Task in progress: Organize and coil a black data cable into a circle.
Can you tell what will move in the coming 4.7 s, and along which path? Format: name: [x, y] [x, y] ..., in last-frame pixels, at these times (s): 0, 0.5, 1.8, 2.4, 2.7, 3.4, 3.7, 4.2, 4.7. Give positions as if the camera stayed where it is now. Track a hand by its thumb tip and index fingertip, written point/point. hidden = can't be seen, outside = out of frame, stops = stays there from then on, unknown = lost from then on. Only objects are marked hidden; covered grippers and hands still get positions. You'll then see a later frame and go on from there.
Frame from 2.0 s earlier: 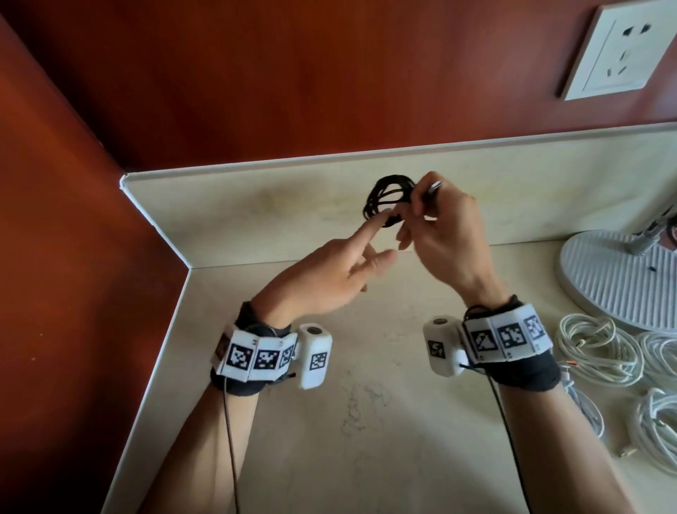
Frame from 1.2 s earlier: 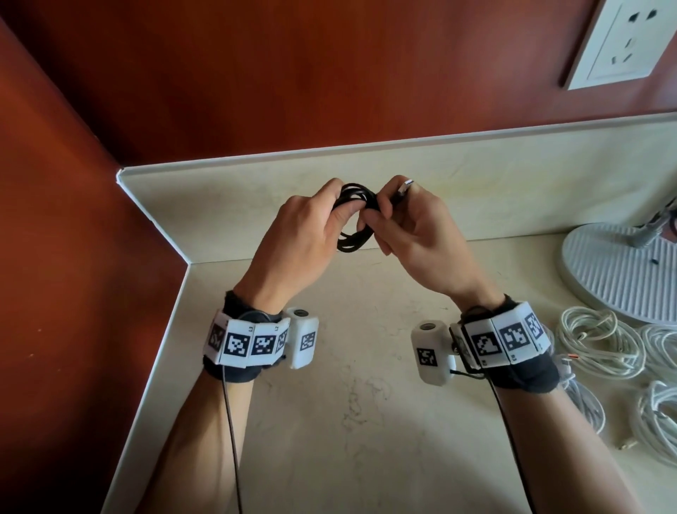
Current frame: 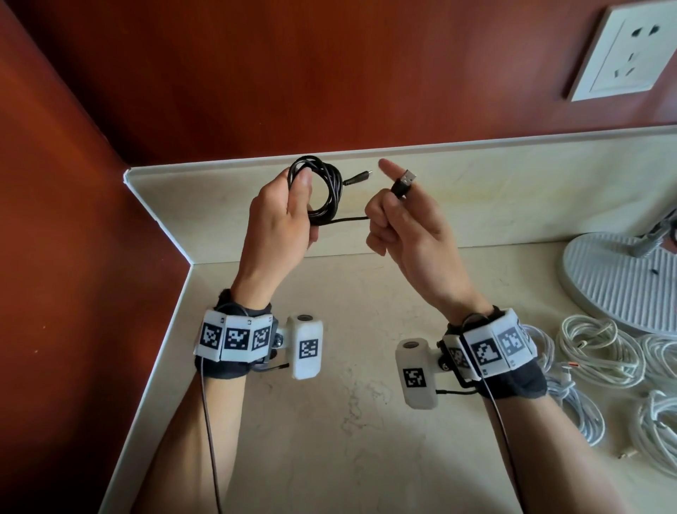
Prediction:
black data cable: [317, 191] [346, 211] [370, 221] [312, 189] [297, 188] [347, 205] [352, 196] [389, 213] [344, 193]
left hand: [305, 169]/[312, 203] [336, 190]/[338, 211] [356, 195]/[360, 217] [294, 170]/[299, 204] [280, 169]/[285, 206] [332, 191]/[335, 216] [333, 184]/[348, 197] [370, 195]/[374, 211] [325, 172]/[332, 207]
right hand: [389, 197]/[385, 168] [372, 196]/[372, 185] [377, 215]/[370, 229] [373, 217]/[370, 208] [367, 221]/[366, 211] [347, 226]/[353, 215] [353, 212]/[375, 210] [375, 214]/[373, 210] [365, 220]/[363, 217]

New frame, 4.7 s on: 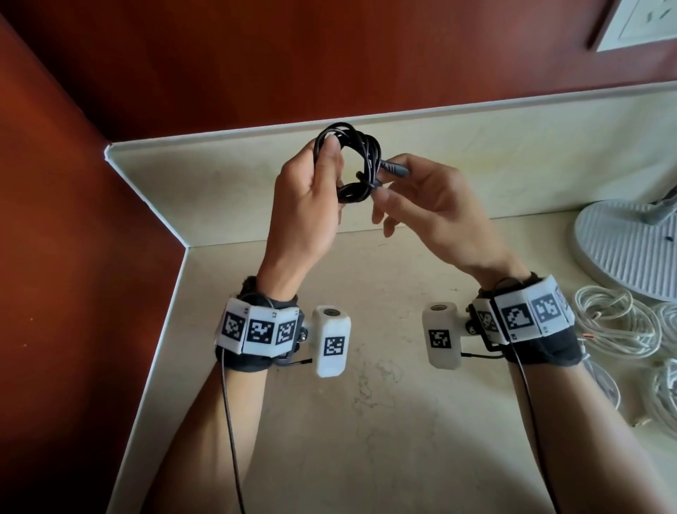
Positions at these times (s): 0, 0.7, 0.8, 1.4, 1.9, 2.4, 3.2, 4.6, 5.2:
black data cable: [350, 162] [350, 154] [345, 152] [334, 156] [323, 163] [333, 162] [372, 168] [592, 486] outside
left hand: [328, 138]/[337, 178] [321, 127]/[334, 176] [308, 122]/[331, 173] [300, 129]/[323, 178] [288, 137]/[315, 174] [294, 140]/[311, 178] [340, 144]/[358, 187] [492, 497]/[494, 513] outside
right hand: [374, 192]/[371, 188] [385, 185]/[402, 147] [383, 185]/[393, 152] [355, 175]/[381, 152] [362, 198]/[355, 167] [366, 195]/[363, 187] [377, 170]/[406, 150] [600, 487]/[611, 492] outside

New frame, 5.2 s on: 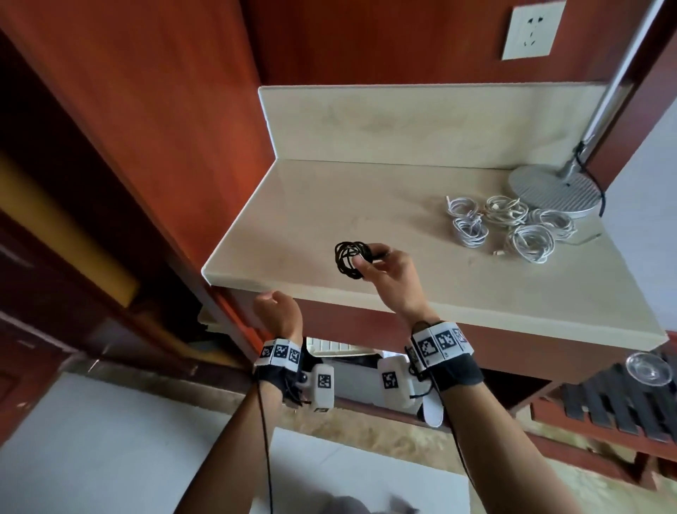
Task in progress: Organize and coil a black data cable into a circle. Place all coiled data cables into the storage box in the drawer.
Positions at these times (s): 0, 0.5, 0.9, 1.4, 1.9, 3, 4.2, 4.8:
black data cable: [353, 259] [326, 266] [353, 271] [355, 285] [433, 321] [466, 406] [463, 427] [465, 440]
wooden drawer: [407, 337] [395, 335] [395, 343] [395, 357] [413, 359] [397, 387] stops
left hand: [275, 296]/[280, 298] [293, 325]/[315, 346] unknown
right hand: [353, 258]/[353, 255] [332, 266]/[334, 262] [358, 272]/[359, 267] [359, 284]/[360, 283] [435, 324]/[437, 324] [467, 405]/[463, 395] [457, 416]/[451, 383] [460, 429]/[466, 410]

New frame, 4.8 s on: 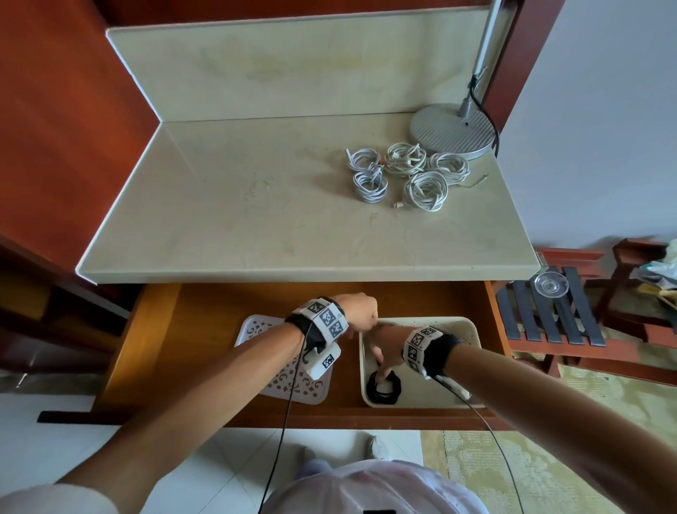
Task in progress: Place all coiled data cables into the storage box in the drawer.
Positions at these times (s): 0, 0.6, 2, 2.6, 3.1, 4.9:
large white coiled cable: [426, 191] [426, 191] [422, 223] [415, 241] [414, 323] [423, 384]
left hand: [369, 317]/[361, 330] [385, 276]/[373, 289] [415, 218]/[400, 225] [410, 244]/[397, 245] [406, 320]/[390, 321] [401, 367]/[393, 374]
right hand: [377, 378]/[385, 358] [368, 347]/[369, 334] [433, 224]/[438, 227] [428, 246]/[429, 242] [431, 329]/[425, 321] [429, 371]/[426, 358]

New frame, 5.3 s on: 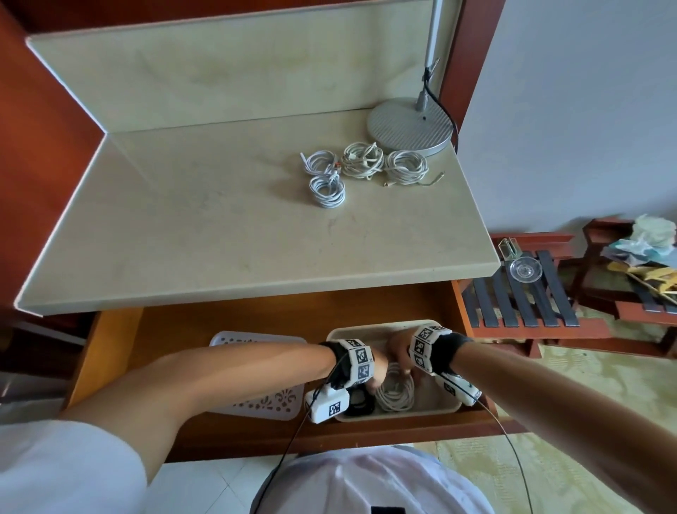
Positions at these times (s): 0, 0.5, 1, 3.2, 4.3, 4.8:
bluish-white coiled cable: [327, 190] [327, 190] [328, 191] [352, 369] [352, 358] [352, 358]
left hand: [382, 380]/[376, 373] [355, 284]/[349, 298] [310, 171]/[312, 190] [353, 355]/[351, 351] [312, 163]/[309, 181] [315, 177]/[309, 172]
right hand: [403, 368]/[400, 357] [375, 318]/[379, 324] [336, 183]/[339, 192] [355, 357]/[351, 351] [336, 188]/[337, 190] [337, 188]/[341, 199]

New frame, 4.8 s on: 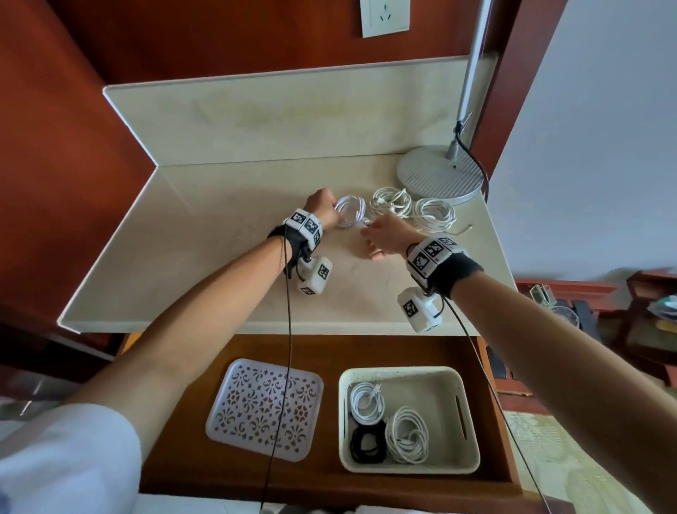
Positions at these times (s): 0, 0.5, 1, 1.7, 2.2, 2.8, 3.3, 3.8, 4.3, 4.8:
small white coiled cable: [350, 210] [327, 239] [339, 255] [379, 283] [397, 403] [431, 411] [427, 415] [426, 408] stops
left hand: [342, 219]/[337, 214] [323, 246]/[317, 241] [337, 264]/[329, 261] [382, 286]/[371, 282] [394, 424]/[388, 420] [411, 416]/[400, 417] [393, 415]/[389, 409] [388, 422]/[387, 415] [404, 308]/[396, 320] [378, 190]/[369, 213]
right hand: [363, 232]/[366, 242] [346, 233]/[357, 247] [353, 260]/[359, 257] [390, 287]/[391, 287] [400, 405]/[408, 405] [428, 398]/[423, 383] [423, 396]/[417, 385] [423, 397]/[418, 389] [411, 361]/[415, 365] [401, 197]/[414, 190]

